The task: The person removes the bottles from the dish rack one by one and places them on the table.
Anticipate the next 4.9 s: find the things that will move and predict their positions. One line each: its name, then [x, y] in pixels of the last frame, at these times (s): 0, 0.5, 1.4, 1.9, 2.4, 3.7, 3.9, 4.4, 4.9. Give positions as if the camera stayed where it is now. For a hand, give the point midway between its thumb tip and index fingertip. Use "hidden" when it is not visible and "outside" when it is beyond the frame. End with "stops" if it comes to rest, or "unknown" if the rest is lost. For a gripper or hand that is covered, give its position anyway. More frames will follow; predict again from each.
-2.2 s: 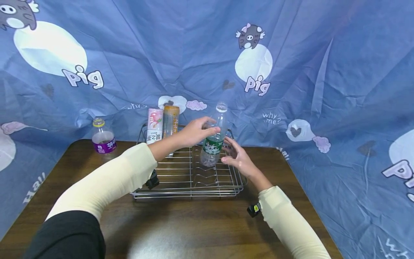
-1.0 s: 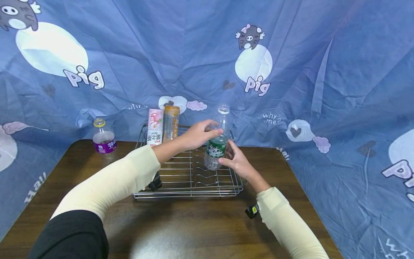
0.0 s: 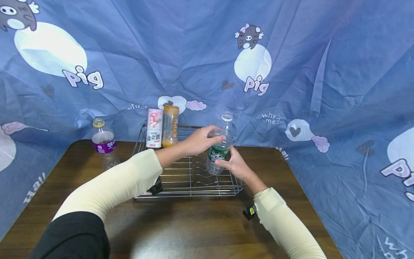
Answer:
clear plastic bottle with green label: [221, 147] [222, 148] [220, 150] [220, 150] [220, 148] [233, 140] [235, 141] [237, 139] [241, 139]
left hand: [221, 133] [223, 134] [219, 135] [212, 133] [203, 130] [191, 138] [188, 141] [179, 146] [173, 148]
right hand: [213, 150] [213, 151] [212, 153] [212, 152] [214, 151] [224, 144] [226, 144] [228, 143] [232, 143]

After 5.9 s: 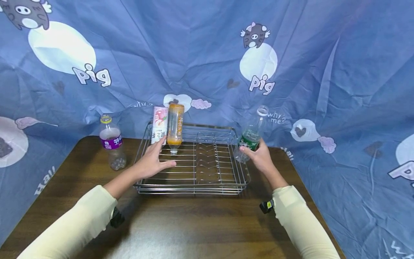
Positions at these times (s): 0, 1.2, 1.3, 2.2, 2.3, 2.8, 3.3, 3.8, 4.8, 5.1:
clear plastic bottle with green label: [251, 137] [258, 136] [258, 136] [258, 137] [258, 137] [259, 139] [261, 139] [263, 139] [262, 150] [261, 151]
right hand: [241, 141] [248, 139] [248, 139] [248, 141] [248, 141] [248, 142] [250, 142] [252, 143] [251, 153] [251, 155]

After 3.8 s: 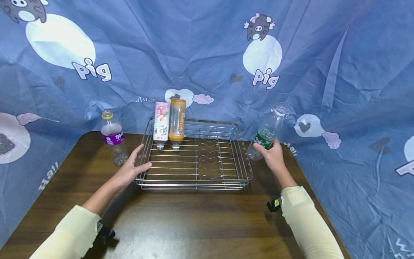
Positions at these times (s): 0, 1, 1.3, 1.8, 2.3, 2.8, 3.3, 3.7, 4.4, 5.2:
clear plastic bottle with green label: [267, 135] [265, 147] [264, 147] [265, 148] [264, 150] stops
right hand: [255, 139] [254, 149] [254, 151] [254, 152] [254, 154] [253, 155] [253, 156] [255, 155] [270, 150] [276, 140]

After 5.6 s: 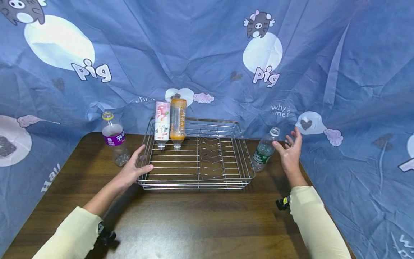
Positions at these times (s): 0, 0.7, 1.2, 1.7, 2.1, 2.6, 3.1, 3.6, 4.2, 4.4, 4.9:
right hand: [279, 134] [277, 130] [274, 128] [271, 125] [270, 125] [264, 123] [255, 123] [245, 122] [237, 127] [233, 128] [226, 129]

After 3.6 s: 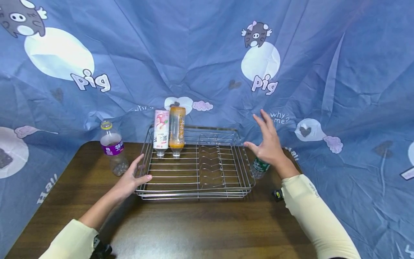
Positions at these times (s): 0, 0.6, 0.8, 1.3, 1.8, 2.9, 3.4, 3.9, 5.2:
right hand: [244, 129] [236, 134] [233, 136] [225, 136] [215, 142] [206, 145] [202, 142] [196, 141] [189, 144]

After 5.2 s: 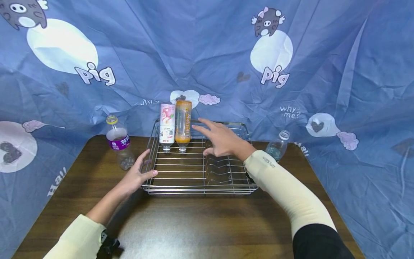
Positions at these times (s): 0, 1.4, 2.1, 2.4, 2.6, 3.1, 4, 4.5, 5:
right hand: [195, 139] [192, 139] [190, 136] [189, 136] [189, 135] [186, 136] stops

